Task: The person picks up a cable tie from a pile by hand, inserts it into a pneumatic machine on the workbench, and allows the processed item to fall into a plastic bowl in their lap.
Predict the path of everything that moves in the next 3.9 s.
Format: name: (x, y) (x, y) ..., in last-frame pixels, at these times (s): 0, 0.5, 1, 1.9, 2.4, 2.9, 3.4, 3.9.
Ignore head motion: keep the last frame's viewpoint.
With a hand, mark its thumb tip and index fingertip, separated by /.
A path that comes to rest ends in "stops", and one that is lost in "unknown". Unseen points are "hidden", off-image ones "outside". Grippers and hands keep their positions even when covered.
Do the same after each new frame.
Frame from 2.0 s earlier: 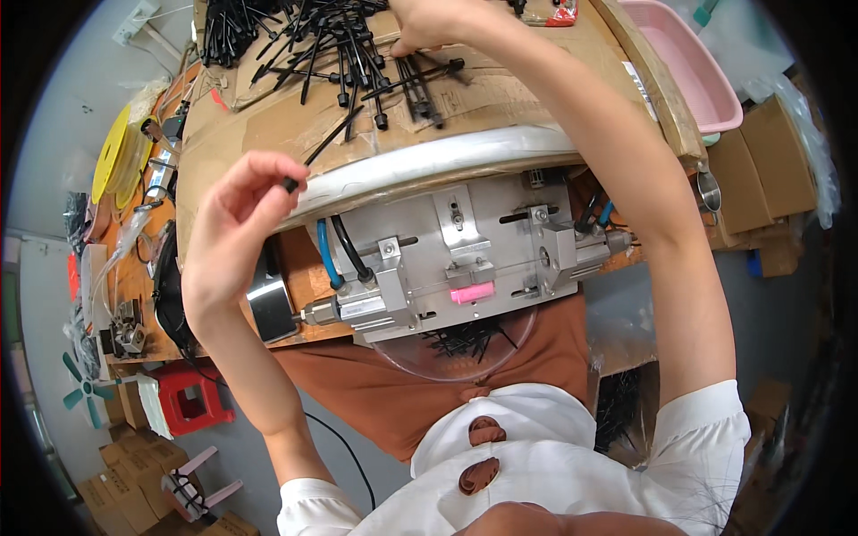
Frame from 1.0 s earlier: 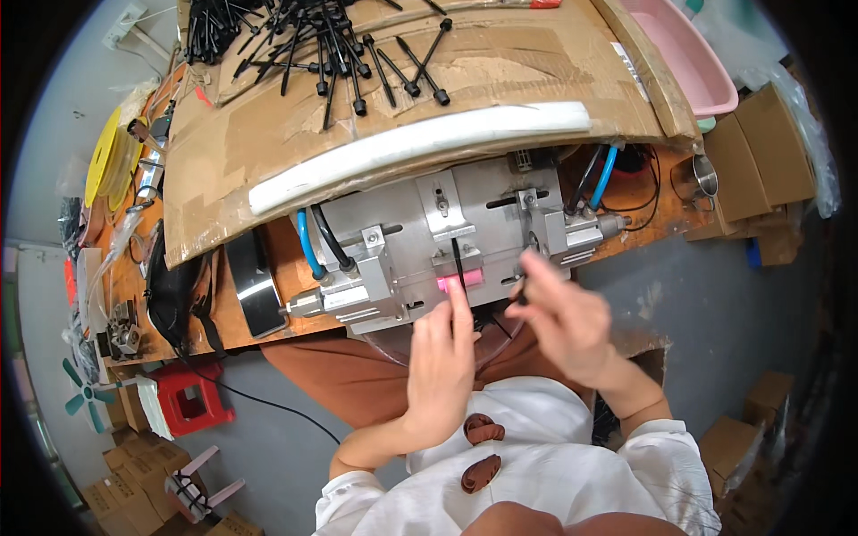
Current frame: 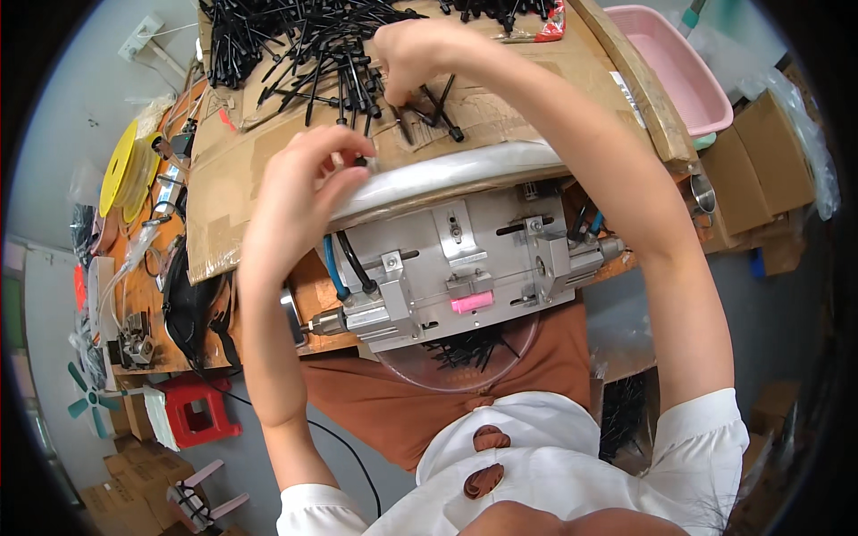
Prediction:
black cable tie: (366, 134) (350, 137) (374, 256) hidden hidden hidden hidden hidden
black cable tie: (399, 118) (671, 75) hidden hidden hidden hidden hidden hidden
black cable tie: (444, 94) (444, 94) (462, 50) (473, 298) (465, 293) (469, 305) hidden hidden
black cable tie: (441, 113) (441, 113) (441, 113) (441, 113) (441, 113) (483, 71) (553, 221) (465, 293)
black cable tie: hidden (379, 120) (379, 120) (397, 111) (340, 142) (449, 293) (465, 288) hidden
black cable tie: hidden hidden hidden hidden hidden hidden (361, 113) (366, 142)
left hand: (359, 175)/(364, 153) (333, 175)/(341, 159) (393, 330)/(390, 277) (343, 100)/(367, 80) (332, 133)/(347, 105) (463, 357)/(455, 309) (479, 340)/(469, 293) (377, 161)/(373, 143)
right hand: (399, 98)/(403, 80) (656, 42)/(662, 32) (486, 66)/(480, 53) (488, 353)/(478, 312) (488, 339)/(476, 295) (497, 73)/(479, 57) (538, 288)/(545, 246) (482, 349)/(466, 305)

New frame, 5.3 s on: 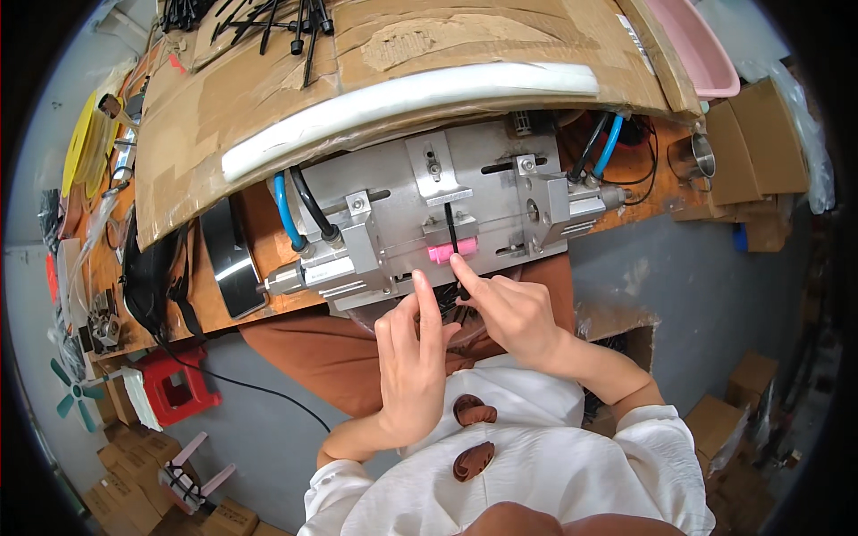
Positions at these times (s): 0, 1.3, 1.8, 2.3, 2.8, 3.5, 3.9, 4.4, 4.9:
clear plastic bowl: (436, 315) (436, 315) (453, 298) (434, 284) (431, 291) (434, 311) stops
left hand: (446, 329)/(425, 275) (397, 322)/(385, 282) (445, 339)/(449, 318) (456, 325)/(455, 312) (474, 331)/(471, 325) (463, 349)/(481, 333) (339, 64)/(342, 41) outside (285, 68)/(279, 38)
right hand: (467, 300)/(456, 258) (633, 282)/(650, 265) (648, 304)/(660, 294) (647, 299)/(655, 287) outside outside outside outside outside

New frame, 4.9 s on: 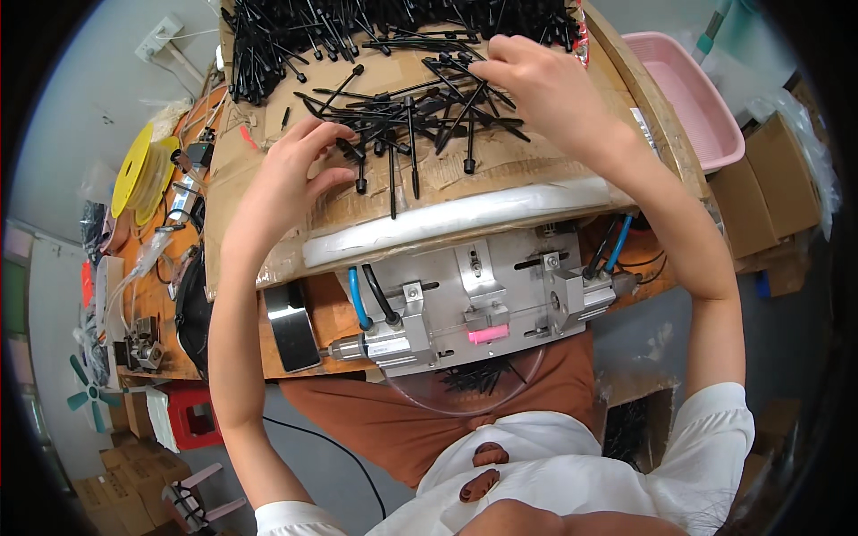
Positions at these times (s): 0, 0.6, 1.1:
black cable tie: hidden (311, 72) (460, 317)
black cable tie: hidden (520, 19) (633, 132)
left hand: (353, 166)/(347, 137) (280, 66)/(296, 71) (469, 381)/(467, 337)
right hand: (504, 82)/(487, 74) (526, 31)/(515, 3) (687, 167)/(644, 145)

